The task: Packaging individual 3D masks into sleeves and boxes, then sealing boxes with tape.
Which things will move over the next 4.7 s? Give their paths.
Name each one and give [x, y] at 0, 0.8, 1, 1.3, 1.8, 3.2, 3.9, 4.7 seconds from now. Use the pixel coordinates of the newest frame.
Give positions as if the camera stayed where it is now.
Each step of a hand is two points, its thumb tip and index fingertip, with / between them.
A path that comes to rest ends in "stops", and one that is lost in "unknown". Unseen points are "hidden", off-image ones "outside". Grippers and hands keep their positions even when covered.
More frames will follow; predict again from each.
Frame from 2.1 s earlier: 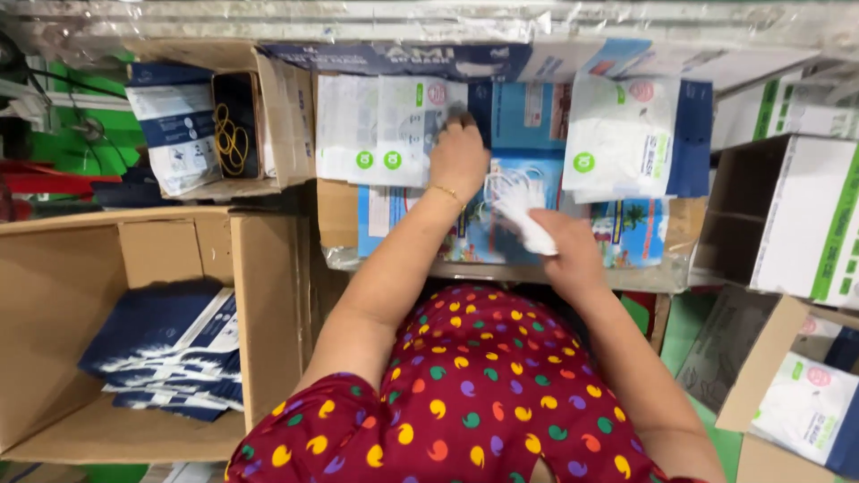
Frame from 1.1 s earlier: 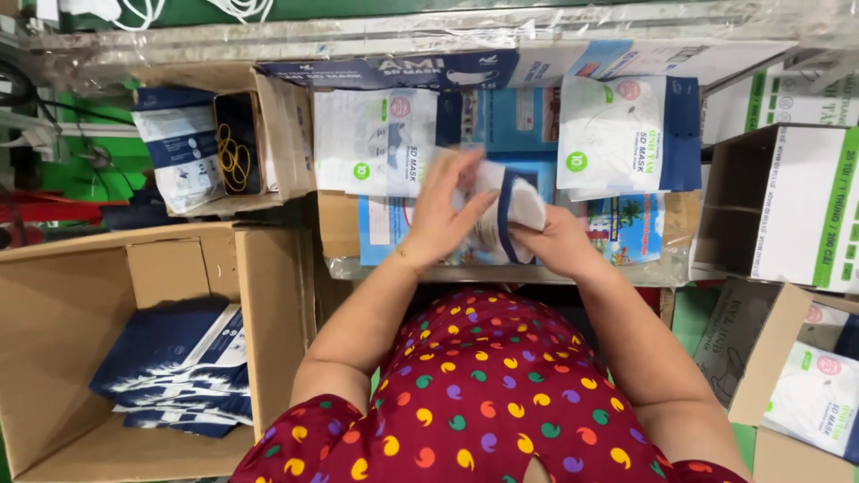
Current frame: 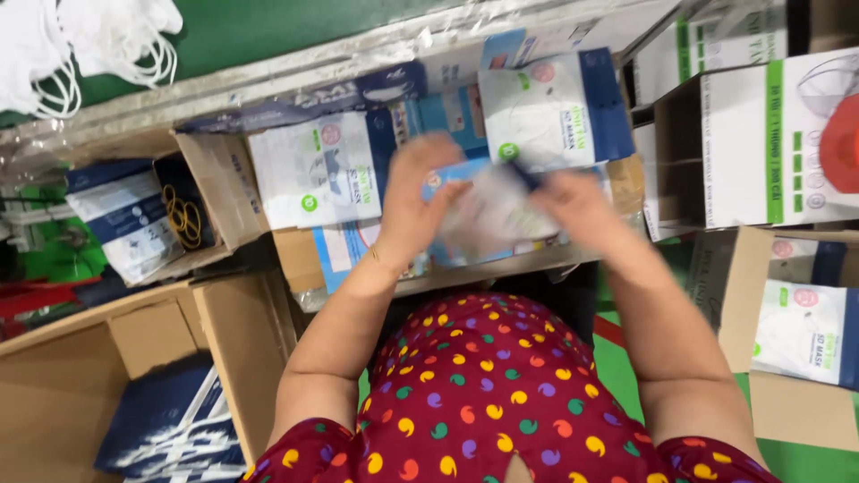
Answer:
bunch of filled mask pouches: [553, 113] [528, 197] [707, 303] [800, 284] [818, 310] [847, 322] [790, 302] [792, 300]
white and green carton: [789, 329] [789, 329] [789, 329] [779, 311] [745, 331] [770, 324] [804, 334] [817, 335]
left hand: [462, 185]/[453, 156] [518, 241]/[526, 211] [599, 323]/[634, 276] [729, 283]/[782, 279] [716, 348]/[727, 350] [762, 336]/[831, 297] [760, 277]/[808, 246] [757, 283]/[804, 248]
right hand: [539, 196]/[546, 192] [577, 218]/[589, 196] [765, 268]/[767, 262] outside [760, 324]/[795, 284] [775, 407]/[820, 354] [803, 340]/[827, 337] [785, 306]/[802, 298]

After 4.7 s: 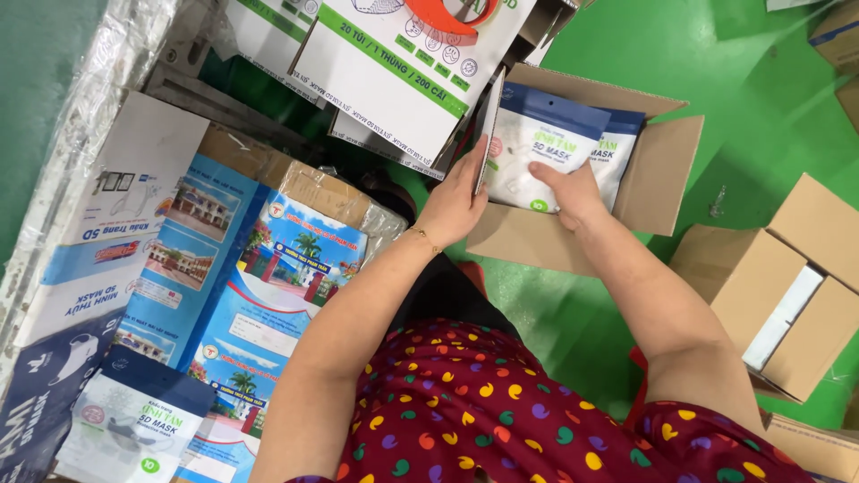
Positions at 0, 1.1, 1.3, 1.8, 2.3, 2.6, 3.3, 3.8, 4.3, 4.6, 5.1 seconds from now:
bunch of filled mask pouches: [541, 150] [362, 300] [354, 307] [352, 302] [341, 276] [337, 280] [330, 292] [450, 251] [535, 141] [560, 125] [574, 111]
bunch of filled mask pouches: [616, 150] [591, 142] [592, 146] [612, 145] [601, 139] [595, 135] [574, 149] [557, 161] [557, 161] hidden hidden
left hand: [485, 189]/[481, 135] [340, 324]/[340, 273] [338, 331]/[342, 279] [335, 326]/[337, 276] [319, 309]/[326, 273] [311, 313]/[320, 281] [315, 321]/[324, 280] [441, 270]/[398, 199] [466, 181]/[468, 152] [497, 152]/[503, 115] [521, 186]/[542, 163]
right hand: [531, 170]/[542, 146] [535, 169]/[510, 164] [567, 187]/[513, 162] [563, 172]/[556, 175] unknown

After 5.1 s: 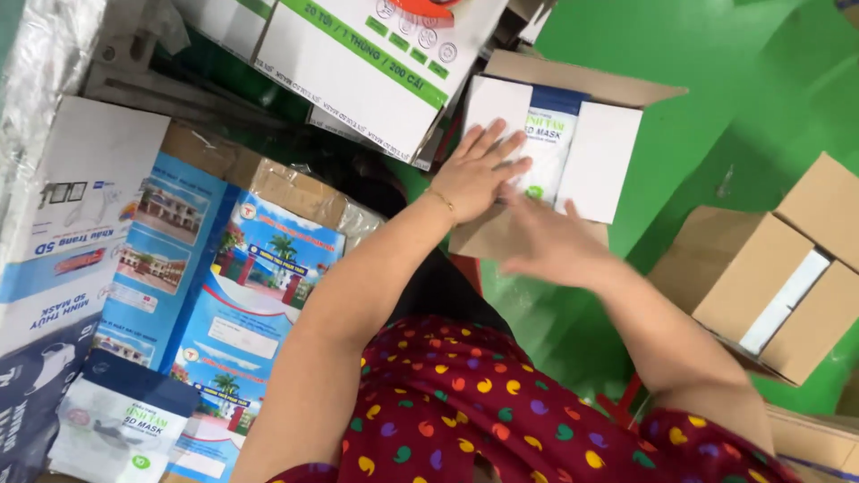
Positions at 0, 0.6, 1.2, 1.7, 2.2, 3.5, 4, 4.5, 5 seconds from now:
white and green carton: [553, 154] [551, 143] [558, 152] [549, 161] [545, 162] [562, 171] [553, 169] [541, 169] [541, 169]
orange tape dispenser: [429, 7] [429, 7] [429, 7] [429, 7] [429, 7] [725, 127] [588, 170] [585, 175] [589, 189]
left hand: [505, 190]/[528, 165] [504, 184]/[465, 127] [505, 163]/[473, 101] [507, 147]/[491, 100] [504, 138]/[512, 109] [510, 141]/[514, 123] [498, 145]/[502, 126] [520, 159]/[531, 157] [460, 119]/[464, 128]
right hand: [520, 264]/[528, 198] [536, 182]/[569, 116] [554, 183]/[541, 134] [615, 131]/[624, 113] [572, 109]/[591, 73] [724, 171]/[742, 141] [622, 181]/[608, 151] [623, 186]/[606, 155] [620, 194]/[612, 165]

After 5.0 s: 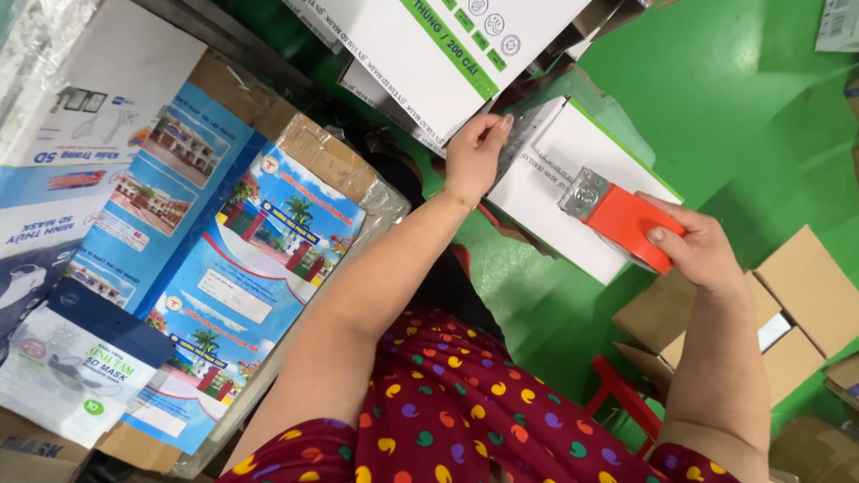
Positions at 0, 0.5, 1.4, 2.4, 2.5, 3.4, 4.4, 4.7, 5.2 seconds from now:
white and green carton: [574, 188] [579, 192] [605, 192] [583, 198] [581, 198] [831, 215] hidden hidden hidden
orange tape dispenser: [621, 219] [620, 217] [660, 278] outside outside outside stops
empty white and green carton: hidden hidden hidden hidden hidden hidden [808, 225] [664, 150] [618, 171]
left hand: [508, 121]/[508, 132] [511, 150]/[475, 122] [556, 198]/[541, 110] [548, 192]/[516, 126] [546, 182]/[514, 125] [680, 395]/[756, 351] [587, 279]/[620, 237] [580, 189]/[670, 217] [544, 239]/[573, 222]
right hand: [648, 230]/[644, 200] [643, 225]/[637, 196] [666, 264]/[653, 261] [500, 20]/outside [505, 45]/outside [707, 283]/[789, 262] outside [716, 243]/[725, 207] [675, 248]/[688, 225]

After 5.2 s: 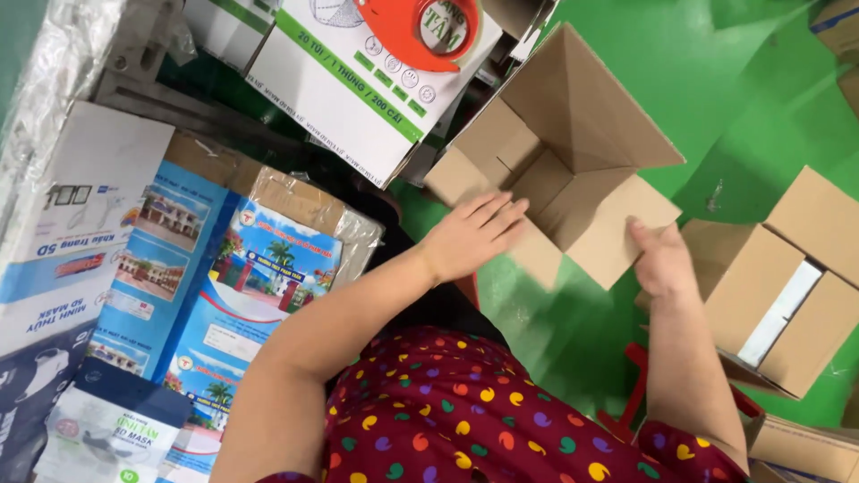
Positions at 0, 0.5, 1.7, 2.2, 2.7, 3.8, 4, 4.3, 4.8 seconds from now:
empty white and green carton: [557, 161] [551, 166] [481, 199] stops
stack of white masks: hidden hidden hidden outside outside [214, 347] [222, 347] [340, 241] [200, 327]
white and navy mask pouch: hidden hidden outside outside outside outside outside [75, 480] [79, 472]
left hand: [499, 237]/[521, 216] [500, 218]/[526, 199] unknown
right hand: [635, 220]/[645, 195] [588, 266]/[572, 217] [338, 233]/[316, 213] outside outside [232, 369]/[181, 337] [240, 345]/[212, 345] [232, 299]/[231, 291] [229, 336]/[188, 339]

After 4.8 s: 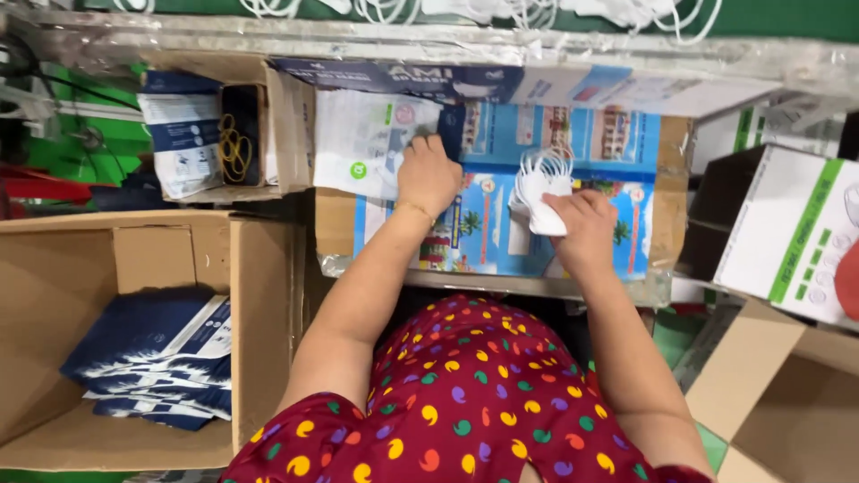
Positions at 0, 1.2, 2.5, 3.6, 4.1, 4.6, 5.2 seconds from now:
white and navy mask pouch: [392, 145] [504, 235] [615, 165] stops
stack of white masks: [638, 13] [638, 13] outside [525, 223] [536, 199] [538, 198] [534, 229]
white and navy mask pouch: hidden [401, 142] [401, 142] [401, 142] [398, 148] [491, 160] [499, 212]
left hand: [443, 158]/[437, 144] [507, 182]/[503, 173] outside [504, 222]/[527, 190] [449, 159]/[447, 142] [497, 203]/[491, 195] [527, 202]/[523, 192]
right hand: [549, 225]/[548, 197] [531, 229]/[527, 217] [610, 210]/[649, 179] [514, 237]/[518, 211] [546, 222]/[546, 196] [524, 197]/[531, 189] [521, 244]/[512, 230]

